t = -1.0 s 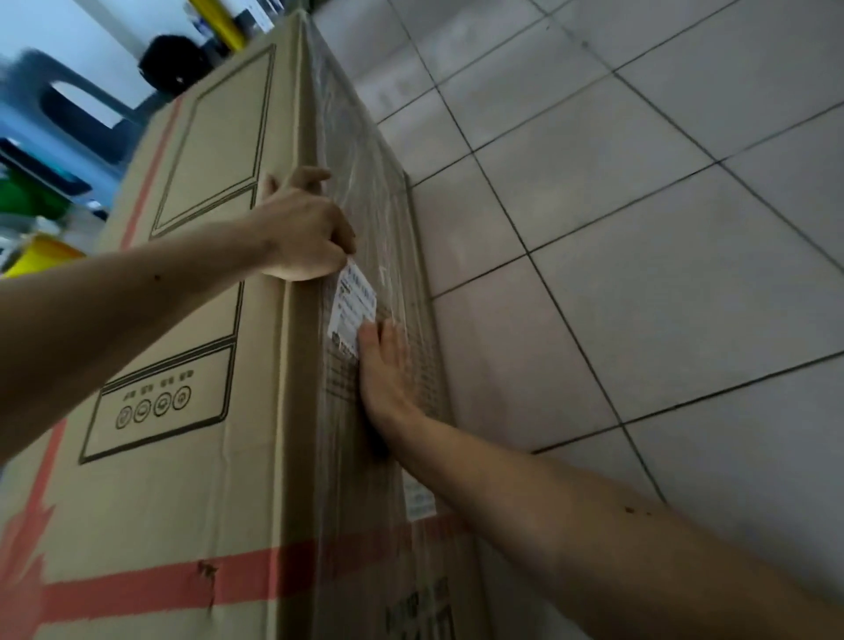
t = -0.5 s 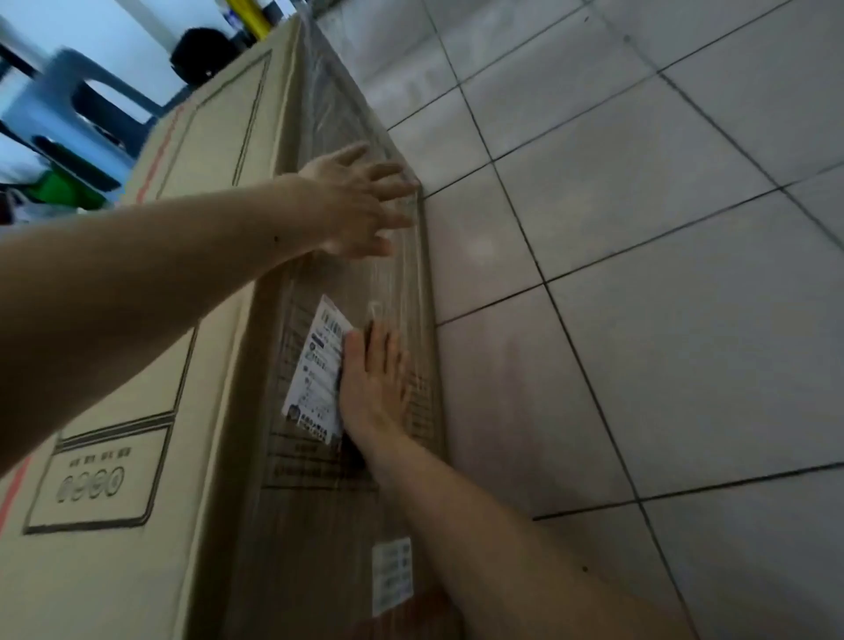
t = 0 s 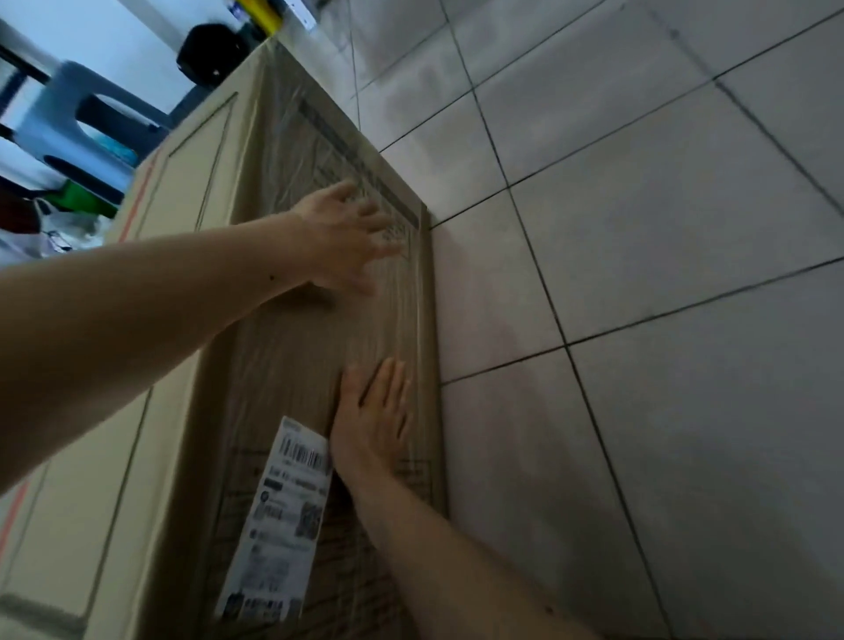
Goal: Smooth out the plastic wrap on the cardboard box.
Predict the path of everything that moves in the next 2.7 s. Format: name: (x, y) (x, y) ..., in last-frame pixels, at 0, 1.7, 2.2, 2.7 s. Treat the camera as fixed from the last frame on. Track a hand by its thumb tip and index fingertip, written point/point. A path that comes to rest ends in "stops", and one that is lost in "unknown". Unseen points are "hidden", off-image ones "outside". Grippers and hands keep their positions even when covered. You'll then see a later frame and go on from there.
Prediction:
right hand: (350, 372)/(386, 357) (356, 124)/(358, 153) unknown

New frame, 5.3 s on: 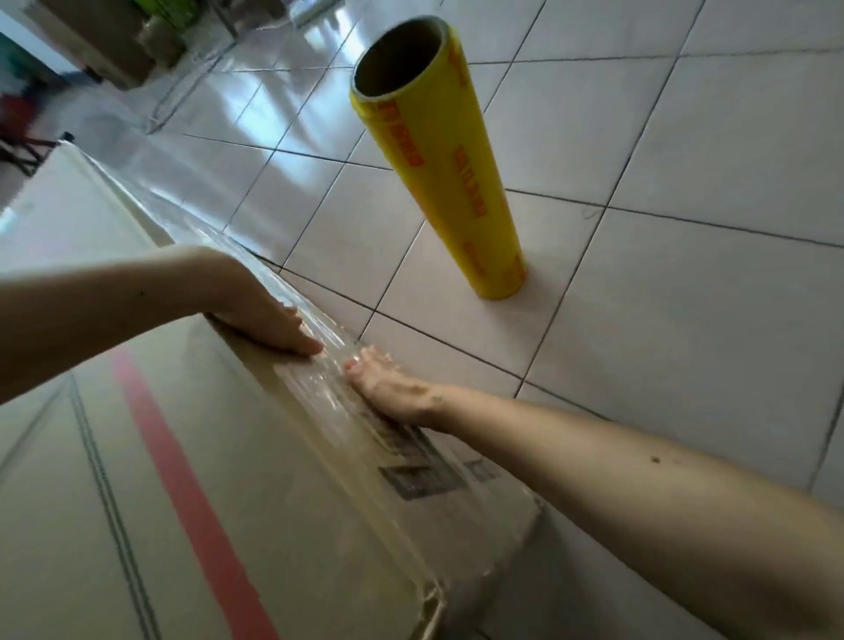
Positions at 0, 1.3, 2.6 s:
left hand: (328, 365)/(303, 331) (287, 298)/(254, 265) (216, 252)/(185, 226)
right hand: (347, 366)/(362, 357) (294, 308)/(304, 311) (253, 282)/(253, 274)

